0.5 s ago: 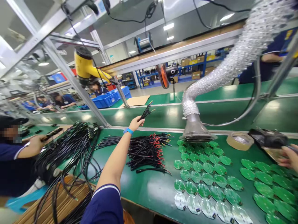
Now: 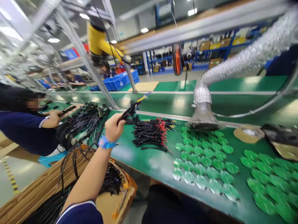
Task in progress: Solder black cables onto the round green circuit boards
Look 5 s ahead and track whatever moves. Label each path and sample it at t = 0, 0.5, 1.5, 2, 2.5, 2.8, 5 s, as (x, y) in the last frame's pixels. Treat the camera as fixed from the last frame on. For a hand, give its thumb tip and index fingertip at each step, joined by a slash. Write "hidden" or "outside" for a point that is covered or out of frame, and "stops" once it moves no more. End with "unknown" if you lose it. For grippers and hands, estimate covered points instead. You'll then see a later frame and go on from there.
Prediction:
soldering iron: hidden (249, 199) (236, 194) (234, 192) (245, 197) (220, 185) (196, 169)
bunch of black cables: (122, 118) (147, 152) (143, 152) stops
left hand: (129, 121)/(129, 117) (169, 165)/(168, 155) (172, 154)/(174, 152) (172, 153)/(170, 153) (187, 178)/(186, 179) (188, 183)/(187, 185) (189, 184)/(188, 184)

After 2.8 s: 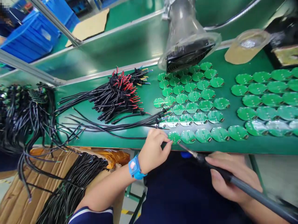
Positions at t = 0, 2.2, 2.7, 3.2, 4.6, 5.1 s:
soldering iron: (230, 178) (204, 184) (208, 181) (227, 141) hidden (264, 167)
left hand: (171, 142)/(171, 144) (172, 142)/(171, 142) (173, 141)/(171, 142) (173, 142)/(174, 142) (170, 130)/(168, 126) (169, 124)/(170, 123)
right hand: (212, 169)/(206, 159) (193, 172)/(187, 160) (197, 173)/(191, 161) (210, 138)/(204, 134) unknown

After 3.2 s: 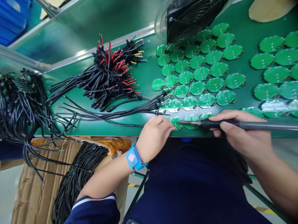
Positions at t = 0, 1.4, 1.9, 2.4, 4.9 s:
soldering iron: (237, 126) hidden (281, 153) (262, 171) (246, 167)
single black cable: hidden hidden (124, 111) (140, 117) (139, 118)
left hand: (174, 128)/(174, 128) (170, 115)/(168, 111) (169, 108)/(171, 107) (190, 127)/(188, 132) (188, 124)/(187, 127)

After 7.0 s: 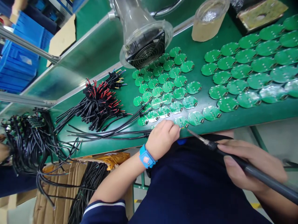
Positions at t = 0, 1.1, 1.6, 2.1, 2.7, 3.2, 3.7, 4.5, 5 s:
soldering iron: (242, 165) (237, 166) (220, 169) (222, 164) (224, 158) (240, 151) (252, 143) (264, 161) (254, 163)
single black cable: hidden hidden hidden hidden hidden hidden (112, 131) (143, 129) (143, 128)
left hand: (179, 131)/(176, 131) (179, 129)/(174, 132) (179, 127)/(175, 132) (178, 126)/(176, 129) (178, 125)/(178, 128) (178, 124)/(177, 129) (146, 114)/(144, 111) (195, 124)/(192, 129) (194, 123)/(191, 128)
right hand: (225, 153)/(220, 147) (216, 154)/(211, 146) (202, 154)/(199, 145) unknown

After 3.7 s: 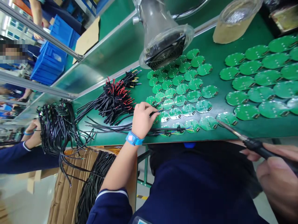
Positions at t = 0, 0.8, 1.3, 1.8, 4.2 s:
soldering iron: (270, 156) (282, 176) (270, 177) (272, 172) hidden
single black cable: (125, 126) (153, 128) (154, 127) (153, 128) hidden
left hand: (157, 113)/(155, 111) (207, 129)/(202, 133) (206, 127)/(202, 132) (205, 128)/(202, 132) (222, 124)/(218, 126)
right hand: (258, 156)/(251, 147) (253, 158)/(250, 152) (246, 159)/(238, 150) (248, 154)/(244, 147) unknown

